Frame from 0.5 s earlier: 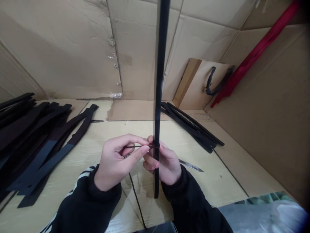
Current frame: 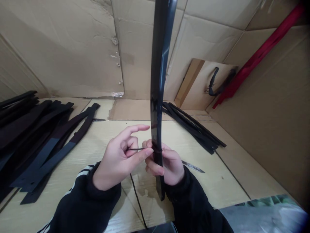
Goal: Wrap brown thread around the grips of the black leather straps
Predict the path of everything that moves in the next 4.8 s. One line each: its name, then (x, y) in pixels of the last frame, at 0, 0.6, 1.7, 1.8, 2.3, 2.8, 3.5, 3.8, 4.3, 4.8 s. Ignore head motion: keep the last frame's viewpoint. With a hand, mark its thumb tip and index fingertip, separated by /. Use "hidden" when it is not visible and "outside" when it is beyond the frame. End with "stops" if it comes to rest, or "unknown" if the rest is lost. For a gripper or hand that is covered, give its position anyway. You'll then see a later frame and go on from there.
curved black leather strap: (156, 140) (150, 140) (155, 137) (155, 137) (154, 138) (155, 140) (150, 150) (150, 152) (140, 136) (147, 131)
left hand: (150, 148)/(148, 129) (151, 149)/(144, 143) (148, 147)/(147, 143) (148, 147)/(147, 144) (147, 147)/(146, 147) (148, 148)/(146, 152) (151, 159)/(156, 140) (153, 161)/(155, 144) (147, 142)/(137, 130) (141, 137)/(126, 130)
right hand: (159, 150)/(150, 149) (157, 146)/(142, 150) (157, 136)/(155, 149) (157, 136)/(155, 149) (157, 139)/(152, 149) (159, 139)/(155, 151) (156, 147)/(149, 157) (156, 148)/(145, 158) (145, 149)/(143, 146) (151, 145)/(150, 135)

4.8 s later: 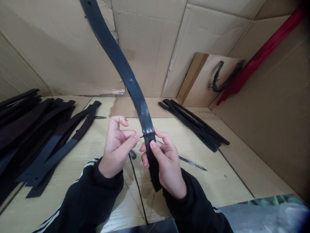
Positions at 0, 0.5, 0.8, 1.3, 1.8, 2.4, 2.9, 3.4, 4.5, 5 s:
curved black leather strap: (147, 127) (147, 137) (149, 140) (147, 138) (142, 135) (153, 128) (147, 131) (142, 128) (143, 129) (143, 131)
brown thread: (136, 179) (131, 182) (133, 182) (132, 184) (131, 183) (129, 182) (130, 182) (130, 182) (129, 184) (127, 185)
left hand: (141, 134)/(126, 127) (141, 139)/(138, 128) (146, 143)/(141, 125) (145, 142)/(141, 123) (141, 140)/(142, 128) (142, 138)/(144, 138) (140, 139)/(136, 138) (137, 135)/(135, 133) (140, 138)/(135, 143) (137, 137)/(129, 134)
right hand: (151, 142)/(151, 132) (153, 144)/(148, 142) (149, 147)/(143, 145) (146, 146)/(153, 159) (147, 150)/(139, 151) (145, 143)/(152, 140) (146, 149)/(145, 147) (145, 143)/(141, 140) (148, 144)/(137, 144) (150, 145)/(134, 145)

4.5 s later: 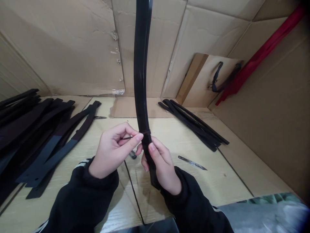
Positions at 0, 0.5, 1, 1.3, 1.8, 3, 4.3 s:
curved black leather strap: (144, 128) (144, 130) (142, 132) (143, 136) (139, 142) (139, 136) (140, 131)
left hand: (142, 137)/(136, 142) (139, 136)/(130, 134) (138, 139)/(134, 137) (141, 140)/(151, 127) (137, 147)/(152, 136) (136, 141)/(148, 129) (137, 134)/(138, 128)
right hand: (149, 144)/(138, 143) (152, 144)/(136, 145) (152, 145)/(133, 152) (153, 147)/(135, 158) (153, 156)/(134, 159) (140, 161)/(137, 147) (144, 149)/(142, 138)

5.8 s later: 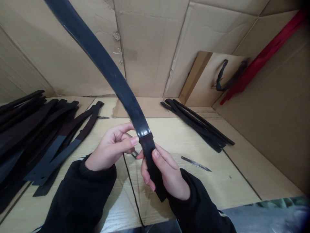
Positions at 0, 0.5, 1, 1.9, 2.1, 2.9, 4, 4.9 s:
curved black leather strap: (144, 133) (138, 137) (145, 133) (139, 130) (148, 125) (139, 136) (142, 140) (144, 136)
left hand: (140, 139)/(145, 131) (135, 143)/(143, 134) (140, 137)/(134, 143) (139, 132)/(138, 130) (138, 132)/(135, 141) (138, 137)/(141, 129) (142, 141)/(142, 131) (140, 135)/(134, 136)
right hand: (153, 148)/(139, 158) (152, 150)/(142, 170) (155, 144)/(147, 161) (149, 143)/(142, 148) (155, 139)/(149, 151) (136, 157)/(132, 154) (149, 143)/(143, 164) (132, 159)/(142, 154)

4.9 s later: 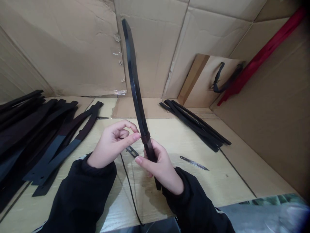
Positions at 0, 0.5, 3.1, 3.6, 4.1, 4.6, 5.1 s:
curved black leather strap: (145, 135) (141, 137) (103, 120) (113, 120) (118, 122) (120, 124) (124, 125)
brown thread: (129, 183) (133, 183) (218, 220) (218, 179) (204, 139) (184, 139) (186, 158)
left hand: (141, 134)/(136, 135) (144, 137)/(141, 135) (94, 107)/(111, 121) (103, 115)/(121, 122) (114, 115)/(125, 124) (118, 115)/(127, 126) (124, 117)/(120, 132)
right hand: (134, 158)/(143, 153) (140, 156)/(139, 166) unknown

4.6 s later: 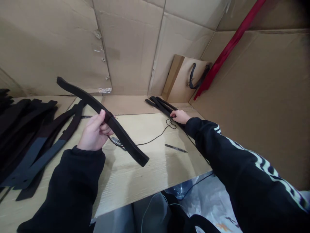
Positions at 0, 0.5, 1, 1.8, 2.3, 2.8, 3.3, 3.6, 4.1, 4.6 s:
curved black leather strap: (108, 117) (111, 119) (119, 122) (128, 119) (126, 122) (127, 120) (126, 125) (124, 128) (131, 121) (133, 121)
brown thread: (166, 128) (164, 140) (122, 170) (117, 156) (122, 157) (119, 158) (122, 155) (123, 155) (120, 159) (119, 159)
left hand: (105, 109)/(114, 119) (110, 111)/(108, 125) (119, 115)/(114, 125) (122, 121)/(121, 130) (121, 122)/(119, 130) (117, 121)/(114, 129) (121, 120)/(123, 121) (121, 122)/(123, 123) (124, 122)/(120, 127) (122, 122)/(117, 129)
right hand: (170, 117)/(171, 117) (171, 112)/(169, 111) (121, 143)/(126, 123) (133, 132)/(135, 126) (133, 136)/(130, 130) (136, 134)/(131, 143) (137, 134)/(127, 146) (135, 134)/(125, 151) (141, 126)/(135, 138) (130, 134)/(134, 134)

